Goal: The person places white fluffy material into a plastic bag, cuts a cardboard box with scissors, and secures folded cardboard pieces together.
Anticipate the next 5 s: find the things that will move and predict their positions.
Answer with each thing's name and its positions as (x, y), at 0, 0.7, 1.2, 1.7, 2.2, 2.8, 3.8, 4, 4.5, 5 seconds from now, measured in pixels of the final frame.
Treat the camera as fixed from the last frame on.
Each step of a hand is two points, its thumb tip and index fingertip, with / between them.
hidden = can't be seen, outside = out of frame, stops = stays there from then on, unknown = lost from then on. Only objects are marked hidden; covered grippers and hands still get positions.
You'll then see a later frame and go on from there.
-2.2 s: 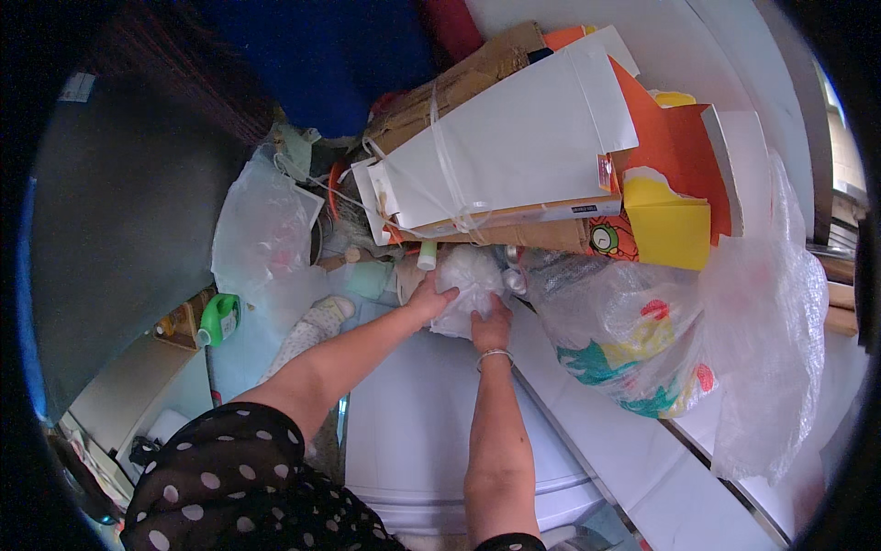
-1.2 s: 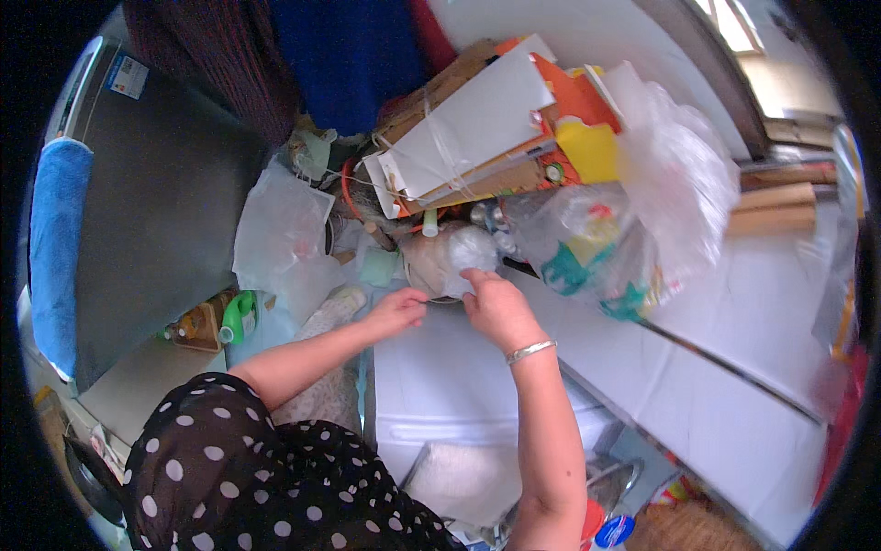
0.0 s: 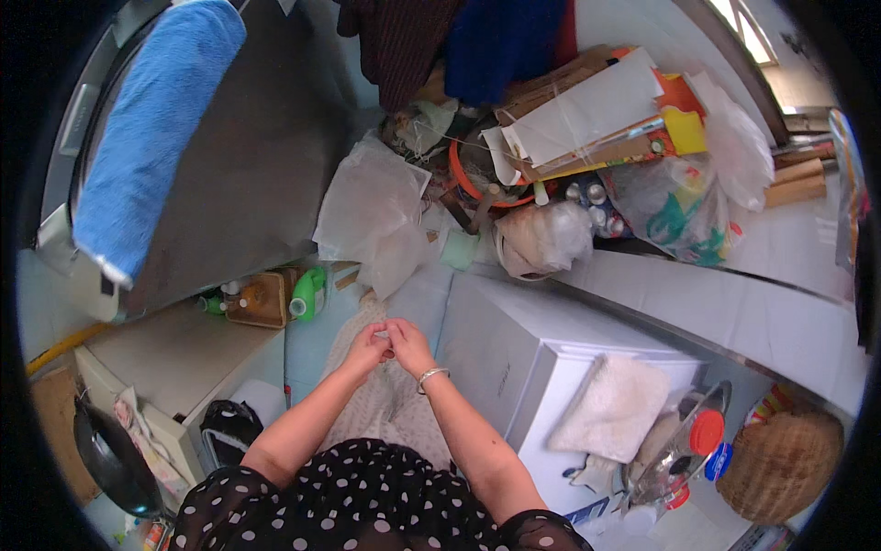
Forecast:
light green cloth: (461, 249) (461, 249) (445, 235) (445, 313) (415, 281) hidden (473, 260) (465, 265) (476, 276) (431, 278)
folded brown cardboard strips: (432, 236) (432, 236) (421, 236) (376, 303) (368, 311) (431, 266) (435, 252) stops
left hand: (390, 339)/(389, 326) (419, 321)/(417, 311) (421, 314)/(420, 306) (407, 336)/(403, 314) (390, 315)/(382, 306) (440, 278)/(440, 269) (427, 270)/(426, 261) (426, 269)/(424, 261) (427, 269)/(424, 260) (430, 275)/(427, 268)
right hand: (389, 326)/(387, 323) (438, 270)/(442, 263) (430, 249)/(431, 237) (416, 320)/(417, 323) (429, 275)/(430, 273) (491, 277)/(496, 280) (451, 268)/(455, 267) (447, 266)/(452, 268) (480, 274)/(485, 277) (431, 279)/(431, 281)

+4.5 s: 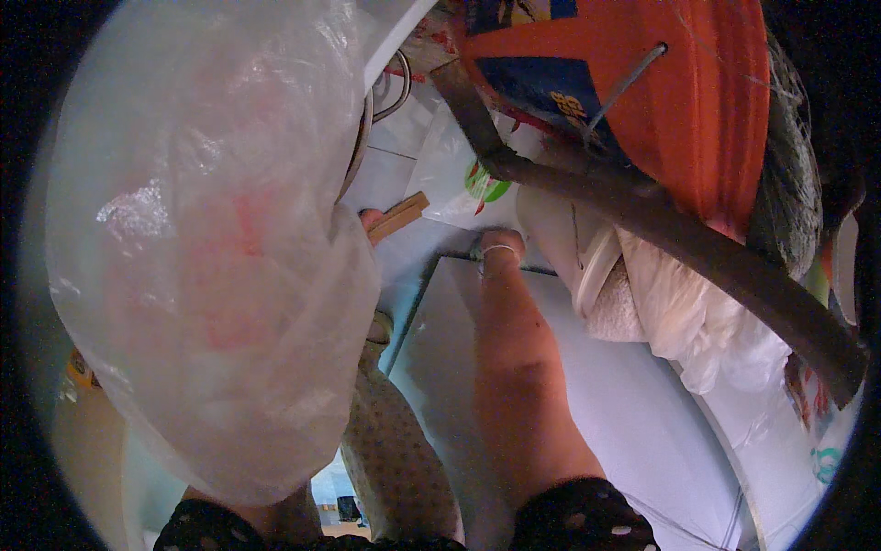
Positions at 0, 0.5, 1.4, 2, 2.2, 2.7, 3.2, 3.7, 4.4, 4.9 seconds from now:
light green cloth: (478, 251) (384, 267) hidden hidden hidden hidden hidden hidden hidden hidden
folded brown cardboard strips: (394, 219) (388, 220) hidden hidden hidden outside hidden hidden hidden outside
left hand: (375, 237)/(369, 214) (383, 262)/(375, 239) unknown
right hand: (482, 237)/(488, 239) (383, 256)/(383, 253) unknown

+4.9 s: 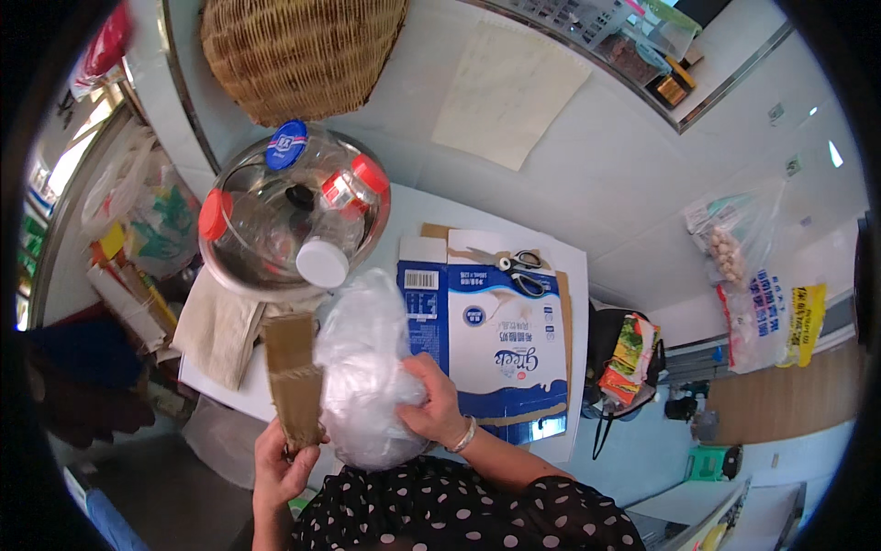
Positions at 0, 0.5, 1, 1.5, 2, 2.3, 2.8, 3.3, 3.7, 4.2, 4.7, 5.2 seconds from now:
folded brown cardboard strips: (295, 393) (353, 361) (437, 376) (429, 374) (379, 376) (413, 367) (412, 361) (422, 360) (439, 353) (434, 357) (430, 362) (425, 368)
clear plastic bag of white material: (369, 375) (361, 341) stops
black and white scissors: (512, 266) (512, 266) (529, 311) (559, 370) (581, 374) (579, 375) (535, 382) (545, 391) (489, 459) (531, 473) (566, 483) (518, 476)
left hand: (314, 450)/(311, 425) (354, 441)/(353, 420) (436, 411)/(424, 390) (427, 405)/(415, 385) (392, 370)/(382, 359) (421, 369)/(407, 362) (433, 341)/(425, 338) (445, 357)/(431, 341) (453, 359)/(437, 343) (449, 332)/(448, 316) (443, 337)/(444, 319) (453, 350)/(450, 323)
right hand: (392, 405)/(400, 366) (479, 299)/(485, 282) (525, 308)/(532, 298) (553, 352)/(560, 349) (574, 350)/(580, 347) (574, 353)/(586, 341) (517, 381)/(538, 352) (538, 379)/(542, 365) (495, 474)/(474, 458) (513, 472)/(501, 454) (560, 493)/(549, 478) (532, 502)/(502, 483)

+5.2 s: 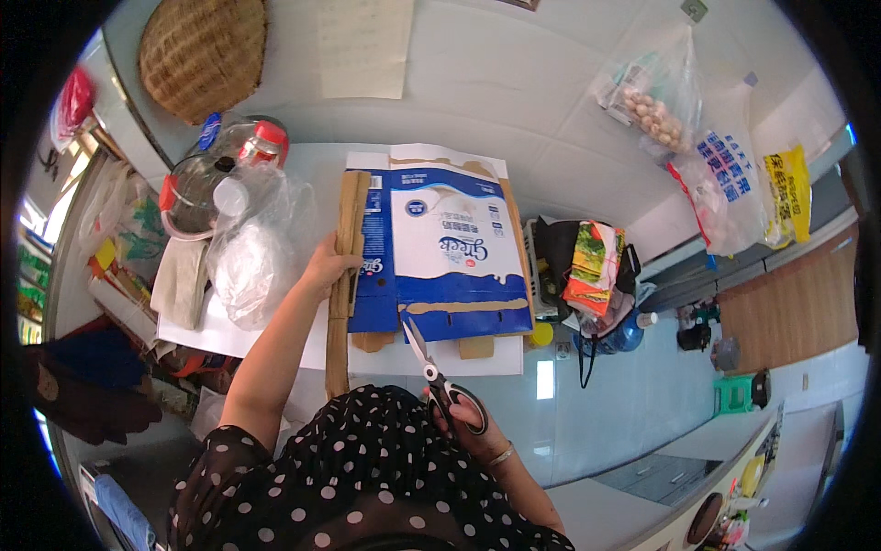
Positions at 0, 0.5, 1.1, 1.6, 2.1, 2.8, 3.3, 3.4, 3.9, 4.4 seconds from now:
folded brown cardboard strips: (341, 282) (344, 283) (342, 269) (331, 213) hidden hidden (347, 253) (349, 243) (328, 220) (375, 127)
black and white scissors: (435, 377) (430, 366) (432, 358) (434, 354) hidden hidden (462, 391) (471, 391) hidden hidden
flattened blue and white carton: (440, 248) (440, 248) (440, 248) (440, 248) (440, 248) (440, 248) (445, 224) (455, 210) (483, 145) (502, 207)
left hand: (363, 260)/(360, 238) (354, 271)/(353, 256) (346, 263)/(345, 249) (339, 259)/(337, 243) (345, 260)/(345, 238) (386, 252)/(391, 233) (365, 241)/(364, 219) (362, 230)/(360, 205) (345, 190)/(333, 170) (379, 162)/(378, 147)
right hand: (455, 409)/(430, 394) (444, 397)/(428, 386) (421, 380)/(417, 369) (427, 368)/(419, 354) (420, 368)/(422, 371) (444, 380)/(455, 353) (461, 426)/(470, 393) (469, 425)/(475, 395) (420, 337)/(426, 315) (454, 352)/(489, 317)

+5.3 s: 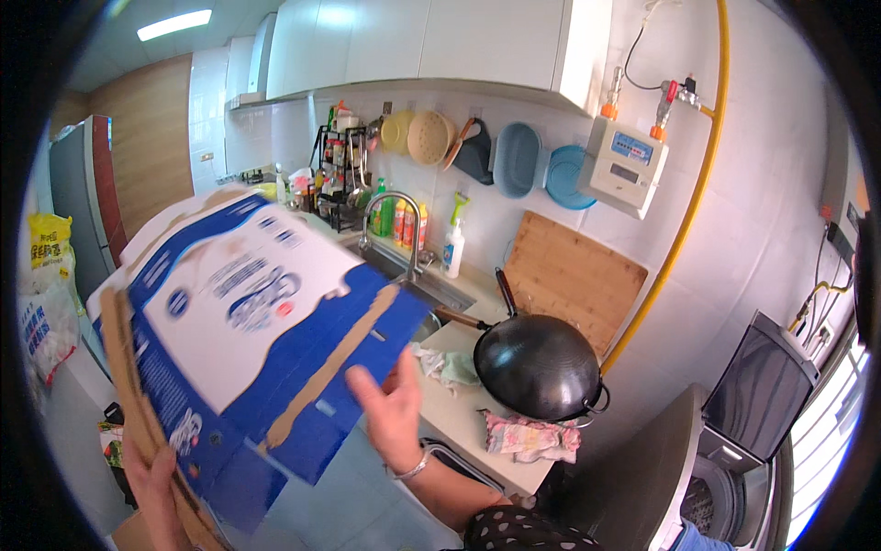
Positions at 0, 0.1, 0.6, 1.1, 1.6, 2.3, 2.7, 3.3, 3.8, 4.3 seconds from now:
folded brown cardboard strips: (149, 434) (171, 396) (240, 241) (349, 54) (630, 111) (653, 131) (680, 127) (676, 124) (671, 109) (666, 108)
flattened blue and white carton: (255, 331) (307, 295) (523, 88) (713, 34) (702, 50) (713, 79) (700, 76) (709, 82) (709, 56) (706, 67)
left hand: (161, 437)/(139, 404) (182, 395)/(162, 349) (324, 29)/(341, 53) unknown
right hand: (358, 370)/(387, 326) (440, 340)/(483, 300) (722, 164)/(743, 149) (809, 101)/(800, 106) (769, 97)/(772, 104) (752, 107)/(766, 112) (756, 101)/(769, 105) (777, 117)/(768, 109) (769, 93)/(771, 79) (771, 97)/(765, 86)

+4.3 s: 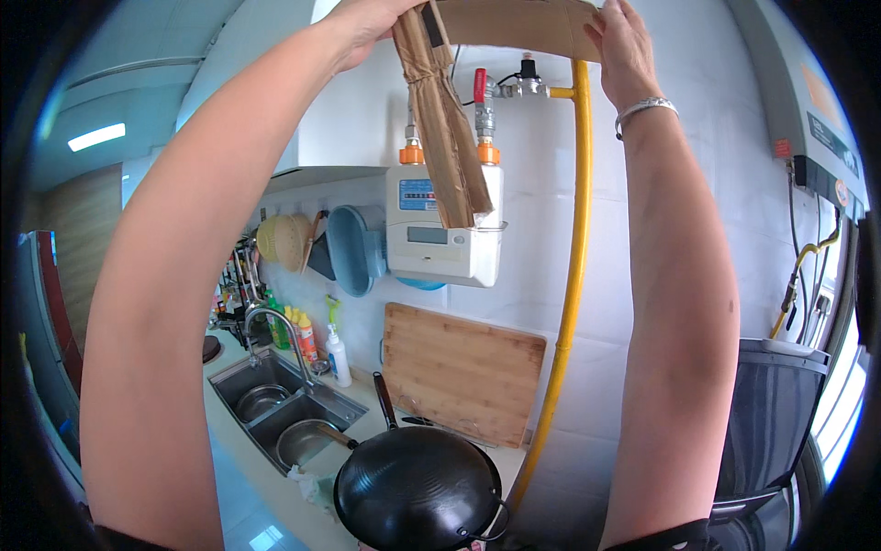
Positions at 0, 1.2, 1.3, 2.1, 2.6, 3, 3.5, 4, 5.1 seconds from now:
folded brown cardboard strips: (440, 110) (164, 215) (69, 259) (141, 362) (135, 365) (134, 345) (178, 286) (225, 243) (250, 223)
flattened blue and white carton: (512, 25) (350, 95) (244, 260) (176, 347) (176, 356) (172, 316) (221, 248) (281, 201) (315, 181)
left hand: outside/(428, 2) (170, 144)/(187, 90) (131, 293)/(109, 231) (161, 392)/(155, 364) (158, 397)/(151, 374) (145, 370)/(146, 348) (178, 272)/(194, 260) (228, 212)/(240, 205) (252, 188)/(266, 186)
right hand: (612, 1)/outside (556, 118)/(553, 63) (434, 283)/(409, 205) (233, 362)/(220, 326) (255, 330)/(242, 335) (236, 309)/(249, 291) (300, 214)/(304, 210) (384, 165)/(387, 166) (404, 164)/(409, 159)

